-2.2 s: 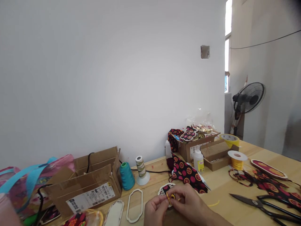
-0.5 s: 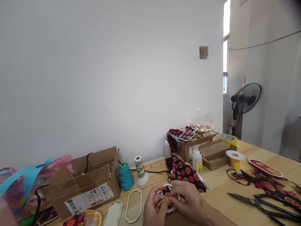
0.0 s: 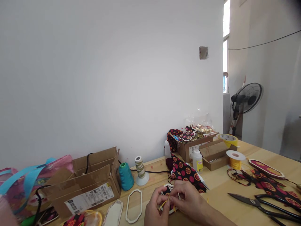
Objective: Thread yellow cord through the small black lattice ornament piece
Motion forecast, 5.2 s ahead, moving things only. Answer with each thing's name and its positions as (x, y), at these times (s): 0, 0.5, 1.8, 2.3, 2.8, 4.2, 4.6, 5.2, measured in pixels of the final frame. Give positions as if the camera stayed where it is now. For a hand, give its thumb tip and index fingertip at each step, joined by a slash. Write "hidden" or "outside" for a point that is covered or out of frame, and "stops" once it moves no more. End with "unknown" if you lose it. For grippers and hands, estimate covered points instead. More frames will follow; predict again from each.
yellow cord: (166, 202) (173, 202) (172, 199) stops
left hand: (170, 198)/(167, 190) (173, 199)/(168, 192) (173, 201)/(172, 200) (175, 202)/(175, 201) (174, 199)/(174, 202) (171, 196)/(174, 197) unknown
right hand: (171, 196)/(169, 203) (175, 202)/(177, 203) (174, 199)/(174, 199) (171, 198)/(172, 202) (171, 196)/(176, 209) (170, 192)/(169, 201) (172, 188)/(172, 199) (172, 193)/(171, 199)

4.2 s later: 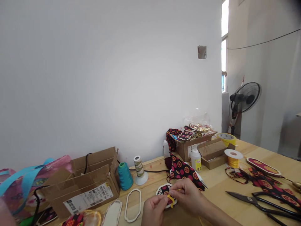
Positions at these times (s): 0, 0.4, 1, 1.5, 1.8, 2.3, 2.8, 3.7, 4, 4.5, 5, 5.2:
yellow cord: (171, 198) (170, 197) (170, 198) (170, 196) (169, 199) (170, 197) (170, 200) (170, 200) (170, 203) (172, 205) stops
right hand: (169, 191)/(168, 200) (170, 188)/(170, 198) (170, 192)/(169, 198) (171, 187)/(170, 194) (169, 192)/(169, 198) (170, 188)/(171, 195) (169, 191)/(170, 197) (170, 192)/(170, 197) (170, 194)/(170, 201) (170, 194)/(172, 200) stops

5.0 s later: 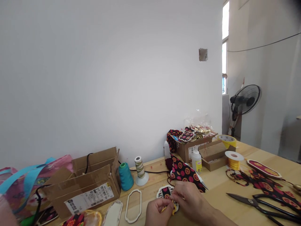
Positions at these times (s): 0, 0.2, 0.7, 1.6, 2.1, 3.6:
left hand: (173, 202)/(175, 206) (173, 202)/(175, 205) (173, 200)/(176, 203) (174, 199)/(175, 200) (174, 198)/(176, 203) (170, 196)/(171, 201)
right hand: (173, 194)/(175, 202) (172, 193)/(175, 201) (172, 193)/(174, 199) (172, 192)/(174, 198) (172, 192)/(175, 197) (172, 187)/(174, 201)

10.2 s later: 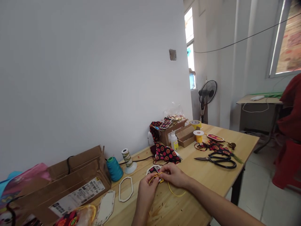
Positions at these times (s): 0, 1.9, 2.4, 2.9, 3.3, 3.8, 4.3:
yellow cord: (165, 182) (158, 173) (159, 173) (158, 172) (159, 174) stops
right hand: (159, 174)/(158, 178) (159, 168)/(158, 175) (160, 168)/(159, 173) (160, 167)/(158, 172) (160, 169)/(160, 175) (160, 167)/(158, 171) (161, 166)/(160, 173)

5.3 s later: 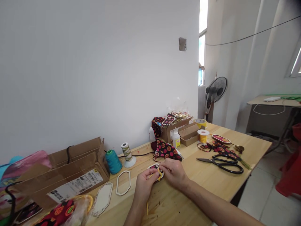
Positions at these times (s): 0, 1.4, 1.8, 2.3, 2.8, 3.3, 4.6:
right hand: (161, 165)/(159, 170) (159, 167)/(158, 171) (159, 167)/(157, 168) (160, 165)/(158, 168) (161, 165)/(159, 169) (163, 163)/(155, 170) (159, 173)/(157, 173)

